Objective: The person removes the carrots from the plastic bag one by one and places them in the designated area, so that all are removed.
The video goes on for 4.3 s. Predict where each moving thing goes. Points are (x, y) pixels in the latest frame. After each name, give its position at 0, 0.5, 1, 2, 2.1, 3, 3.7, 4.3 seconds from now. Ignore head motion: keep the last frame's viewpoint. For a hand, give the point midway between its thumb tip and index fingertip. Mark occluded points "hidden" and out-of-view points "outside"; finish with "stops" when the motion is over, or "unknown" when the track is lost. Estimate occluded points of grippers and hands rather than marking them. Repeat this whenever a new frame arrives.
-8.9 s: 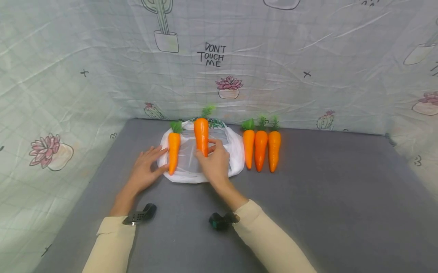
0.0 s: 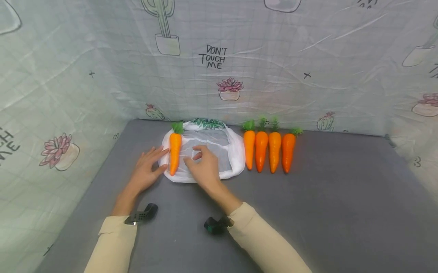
light orange toy carrot: (175, 151) (175, 151) (176, 151) (174, 149) (174, 150) (188, 140) (217, 133) (239, 133)
right hand: (188, 153) (175, 158) (173, 159) (174, 158) (174, 157) (189, 147) (218, 142) (241, 141)

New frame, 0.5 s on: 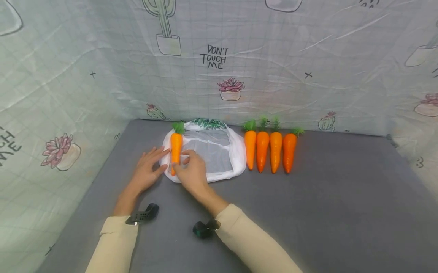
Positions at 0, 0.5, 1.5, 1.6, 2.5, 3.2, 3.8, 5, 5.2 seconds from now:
light orange toy carrot: (177, 151) (177, 151) (175, 149) (175, 150) (189, 140) (218, 134) (240, 133) (290, 135) (297, 136)
right hand: (176, 158) (174, 160) (175, 158) (175, 158) (189, 147) (219, 142) (242, 141) (292, 142) (299, 144)

